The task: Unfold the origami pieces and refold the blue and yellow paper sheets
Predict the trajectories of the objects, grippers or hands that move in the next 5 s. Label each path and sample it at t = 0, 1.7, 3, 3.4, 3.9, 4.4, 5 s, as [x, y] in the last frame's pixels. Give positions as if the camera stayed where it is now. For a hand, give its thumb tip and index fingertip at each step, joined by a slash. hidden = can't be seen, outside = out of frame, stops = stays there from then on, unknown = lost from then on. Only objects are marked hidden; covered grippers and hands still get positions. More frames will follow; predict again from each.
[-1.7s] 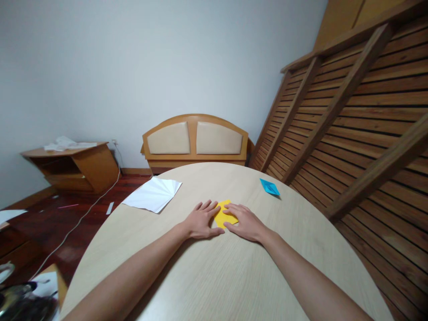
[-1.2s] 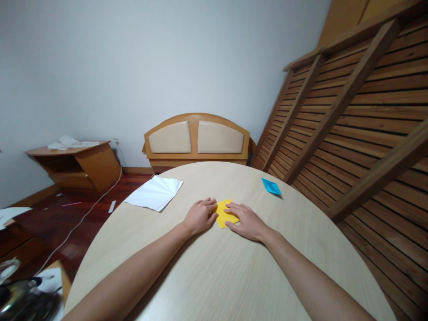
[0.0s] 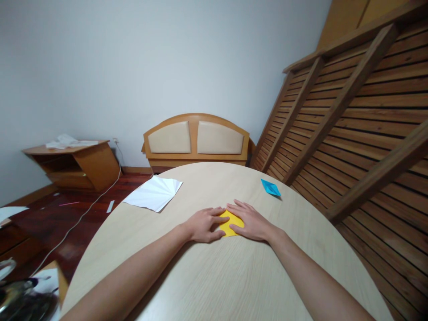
yellow folded origami paper: [229, 223] [226, 217] [226, 214] [226, 219] [227, 218] [227, 218] [223, 212]
right hand: [230, 227]/[224, 207] [234, 226]/[234, 204] [231, 225]/[227, 208] [230, 228]/[223, 208] [235, 225]/[229, 209] [230, 222]/[226, 208] [236, 220]/[230, 215]

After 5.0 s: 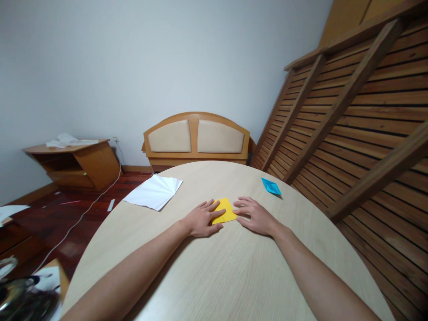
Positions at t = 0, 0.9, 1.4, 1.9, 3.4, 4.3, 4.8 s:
yellow folded origami paper: [223, 210] [223, 211] [228, 219] [227, 218] [226, 216] [224, 211] [224, 211]
left hand: [222, 227]/[227, 211] [222, 228]/[228, 215] [221, 227]/[229, 217] [221, 227]/[226, 209] [221, 223]/[228, 211] [221, 226]/[223, 207] [221, 219]/[223, 219]
right hand: [237, 219]/[231, 213] [234, 218]/[232, 218] [231, 223]/[225, 209] [230, 225]/[226, 206] [231, 224]/[224, 215] [228, 225]/[224, 217] [230, 221]/[228, 218]

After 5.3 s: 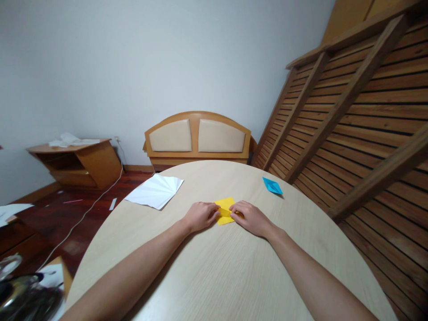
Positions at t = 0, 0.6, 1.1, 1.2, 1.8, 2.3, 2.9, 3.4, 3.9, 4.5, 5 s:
right hand: [232, 214]/[229, 214] [231, 214]/[225, 213] [229, 221]/[222, 211] [228, 223]/[221, 212] [228, 225]/[221, 220] [229, 224]/[221, 216] [229, 224]/[221, 217] [229, 224]/[221, 213] [229, 224]/[221, 215] [227, 217]/[218, 216] [226, 214]/[225, 213]

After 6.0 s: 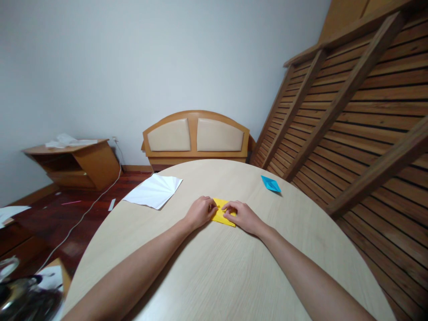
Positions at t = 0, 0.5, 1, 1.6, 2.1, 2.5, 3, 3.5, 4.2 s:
left hand: [216, 208]/[216, 210] [216, 208]/[216, 211] [213, 207]/[217, 207] [217, 212]/[219, 214] [222, 215]/[216, 214] [226, 219]/[216, 213] [222, 218]/[220, 206] [215, 208]/[216, 200] [220, 212]/[226, 209]
right hand: [225, 214]/[222, 211] [223, 217]/[218, 216] [224, 220]/[215, 217] [225, 220]/[216, 219] [237, 228]/[236, 234] unknown

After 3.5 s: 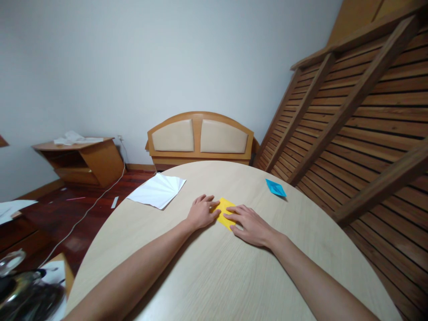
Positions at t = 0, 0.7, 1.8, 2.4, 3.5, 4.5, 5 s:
yellow folded origami paper: [227, 214] [227, 215] [232, 218] [232, 218] [233, 221] [236, 224] [236, 228]
left hand: [219, 210]/[219, 203] [224, 215]/[230, 213] [226, 231]/[233, 217] [225, 232]/[233, 218] [227, 240]/[235, 220] [229, 240]/[238, 227] [229, 237]/[238, 230]
right hand: [231, 227]/[222, 217] [230, 229]/[220, 217] [246, 223]/[237, 208] [244, 223]/[240, 212] [239, 215]/[235, 212] [237, 214]/[237, 211] [237, 217]/[238, 216]

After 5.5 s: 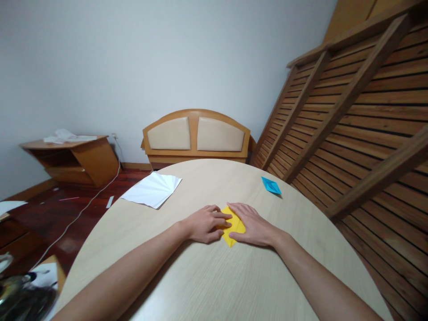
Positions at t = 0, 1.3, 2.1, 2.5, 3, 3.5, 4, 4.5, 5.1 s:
left hand: [222, 234]/[233, 228] [223, 235]/[234, 227] [223, 235]/[234, 226] [223, 235]/[234, 226] [223, 235]/[234, 227] [223, 235]/[234, 227] [223, 219]/[227, 211] [223, 216]/[223, 209] [214, 221]/[220, 218]
right hand: [231, 236]/[226, 205] [240, 210]/[236, 196] [229, 246]/[224, 208] [229, 240]/[225, 207] [236, 218]/[233, 200] [236, 211]/[232, 209] [229, 215]/[225, 215] [227, 218]/[229, 218] [239, 224]/[235, 223]

